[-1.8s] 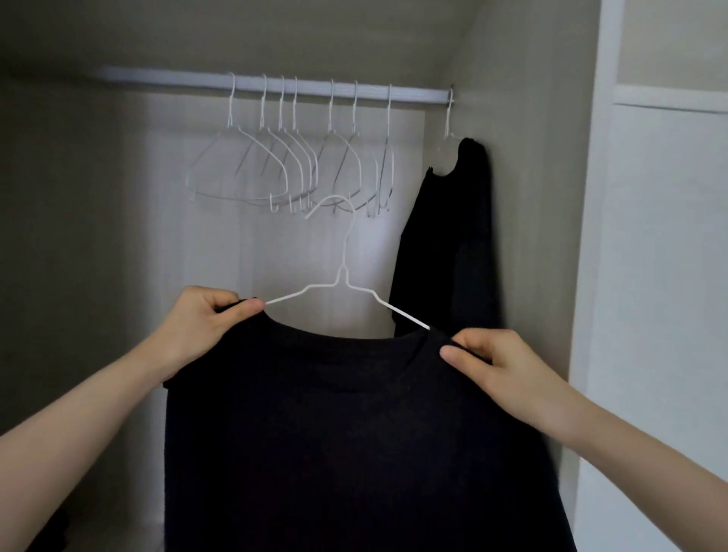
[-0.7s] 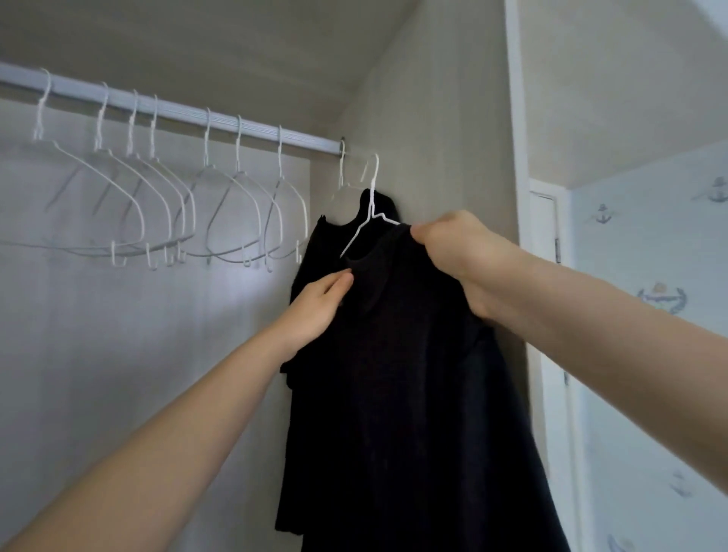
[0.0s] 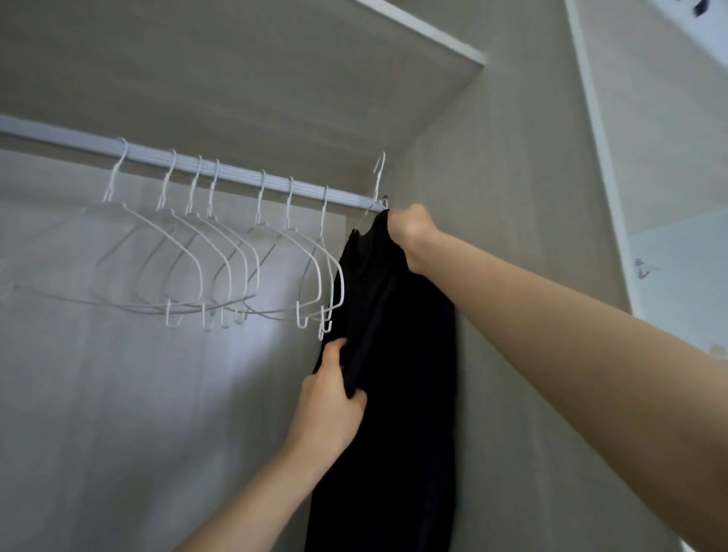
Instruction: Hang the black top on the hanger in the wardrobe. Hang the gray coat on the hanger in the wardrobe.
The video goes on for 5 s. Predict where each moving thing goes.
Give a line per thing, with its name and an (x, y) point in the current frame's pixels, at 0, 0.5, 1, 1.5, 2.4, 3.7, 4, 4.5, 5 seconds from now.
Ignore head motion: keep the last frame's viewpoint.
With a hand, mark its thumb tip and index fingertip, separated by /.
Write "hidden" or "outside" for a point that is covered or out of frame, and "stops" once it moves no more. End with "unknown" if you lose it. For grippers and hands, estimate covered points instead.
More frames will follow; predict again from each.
black top: (392, 393) (401, 425) (404, 470) outside stops
white wire hanger: (375, 205) (366, 245) (369, 246) (369, 246) hidden hidden hidden hidden hidden
left hand: (356, 391)/(350, 339) (356, 445)/(359, 419) (384, 489)/(375, 416) outside unknown
right hand: (391, 215)/(391, 222) (379, 265)/(381, 269) (405, 333)/(397, 297) outside/(513, 468) unknown

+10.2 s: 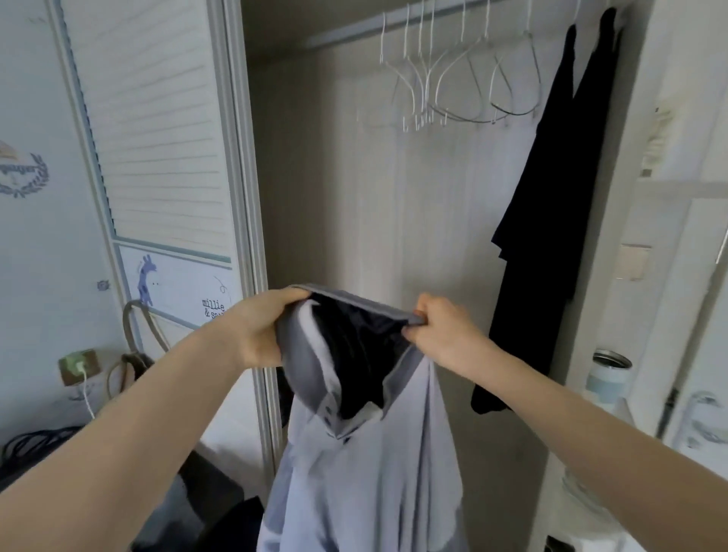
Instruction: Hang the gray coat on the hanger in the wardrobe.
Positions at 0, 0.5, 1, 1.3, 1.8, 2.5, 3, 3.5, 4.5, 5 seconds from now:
gray coat with knit sleeves: (364, 438) (370, 364) (385, 296) (379, 274) (361, 249) (374, 249) (376, 299) (368, 376) (386, 370) (368, 361)
white wire hanger: (519, 77) (519, 77) (519, 77) (519, 77) (506, 76) (516, 37) (509, 142) (462, 256) (427, 272) (434, 265)
left hand: (318, 299)/(331, 308) (312, 274)/(323, 274) (344, 200)/(353, 208) (366, 165)/(363, 175) (380, 159)/(377, 177) (390, 171)/(374, 187) (403, 198)/(379, 216) (384, 273)/(365, 290) (411, 191)/(402, 219) (401, 167)/(393, 190)
right hand: (409, 326)/(419, 326) (424, 248)/(414, 257) (446, 217)/(437, 229) (436, 199)/(433, 205) (507, 42)/(523, 64) (530, 17)/(523, 23) (529, 118)/(508, 138) (546, 233)/(546, 259) (501, 301)/(489, 341) (455, 387)/(436, 362)

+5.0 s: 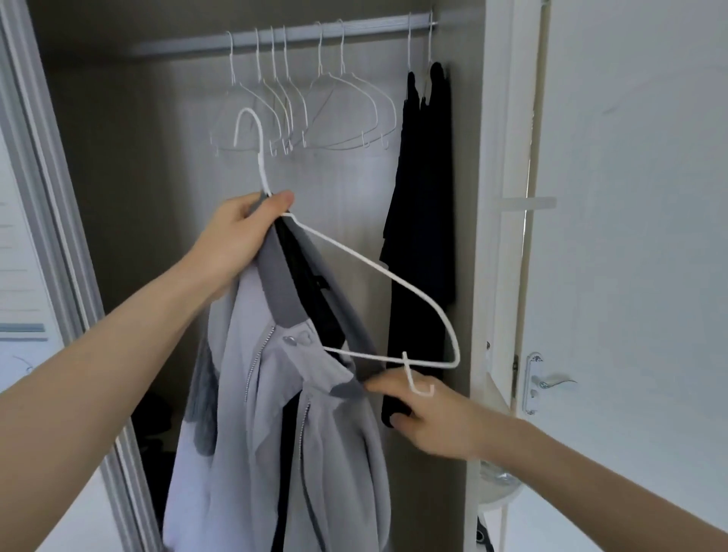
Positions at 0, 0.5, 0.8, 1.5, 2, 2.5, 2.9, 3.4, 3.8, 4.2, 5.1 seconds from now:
gray coat with knit sleeves: (284, 415) (285, 417) (317, 414) (299, 392) (250, 382) (275, 371) (320, 332) (412, 278) (441, 250) (418, 242) (355, 191)
white wire hanger: (336, 290) (284, 286) (343, 259) (285, 224) (213, 201) (260, 214) (294, 173) (380, 137) (416, 126) (393, 111) (357, 35)
left hand: (289, 190)/(282, 216) (278, 255)/(243, 281) (354, 235)/(309, 260) (232, 248)/(190, 271) (129, 218)/(87, 260) (165, 230)/(136, 266) (219, 207)/(203, 232) (350, 179)/(355, 184) (399, 164)/(407, 176) (390, 159)/(368, 126) (362, 194)/(341, 138)
right hand: (383, 414)/(358, 393) (432, 326)/(424, 322) (380, 273)/(378, 269) (304, 220)/(308, 213) (317, 244)/(349, 258) (335, 244)/(327, 268) (399, 211)/(387, 235) (445, 137)/(444, 180) (450, 128)/(459, 163) (429, 117)/(425, 148) (358, 50)/(363, 54)

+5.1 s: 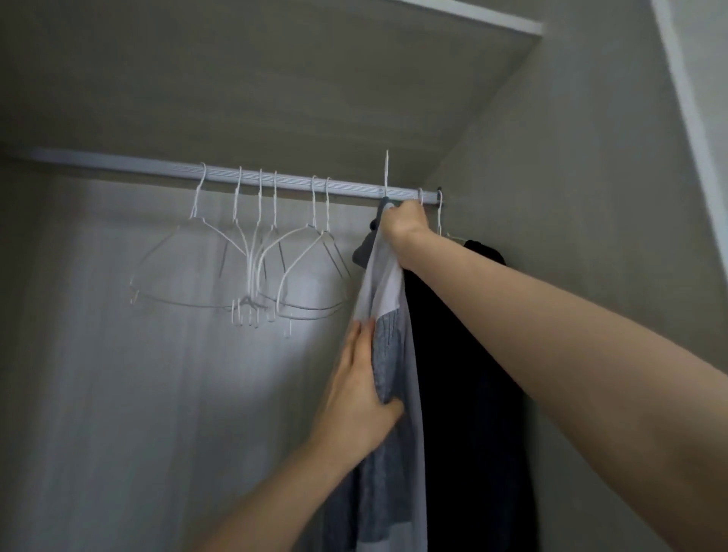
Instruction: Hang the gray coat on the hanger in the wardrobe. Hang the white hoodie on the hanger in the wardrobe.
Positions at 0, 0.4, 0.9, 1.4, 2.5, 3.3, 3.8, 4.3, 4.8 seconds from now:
gray coat with knit sleeves: (381, 387) (384, 423) (403, 474) (425, 529) hidden hidden hidden hidden hidden
white wire hanger: (386, 196) (396, 230) (400, 231) (400, 231) hidden hidden hidden hidden hidden
left hand: (401, 397)/(371, 310) (373, 423)/(367, 423) (377, 431)/(374, 445) outside/(385, 503) unknown
right hand: (392, 210)/(391, 216) (402, 242)/(403, 242) (390, 317)/(406, 284) (406, 439)/(424, 358) unknown

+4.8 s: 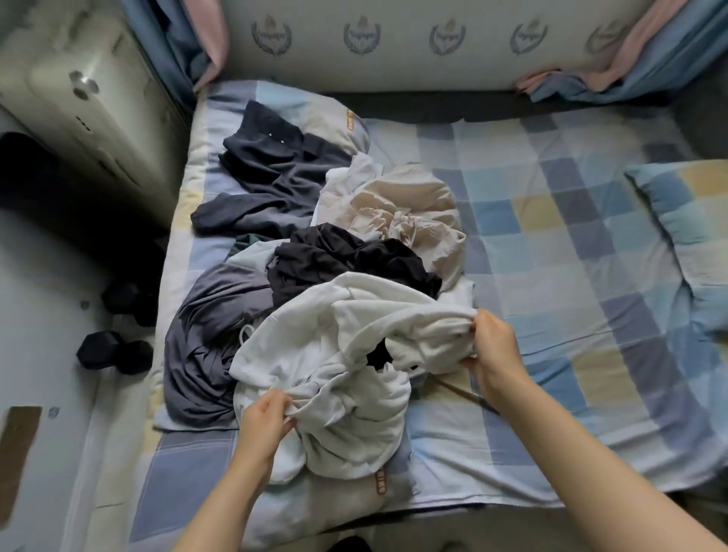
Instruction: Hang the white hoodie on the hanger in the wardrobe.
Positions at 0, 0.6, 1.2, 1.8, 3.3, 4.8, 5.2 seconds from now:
white hoodie: (347, 370) (435, 467) hidden hidden hidden hidden hidden
left hand: (285, 399)/(293, 410) (400, 168)/(415, 217) unknown
right hand: (472, 320)/(462, 319) outside/(711, 346) unknown

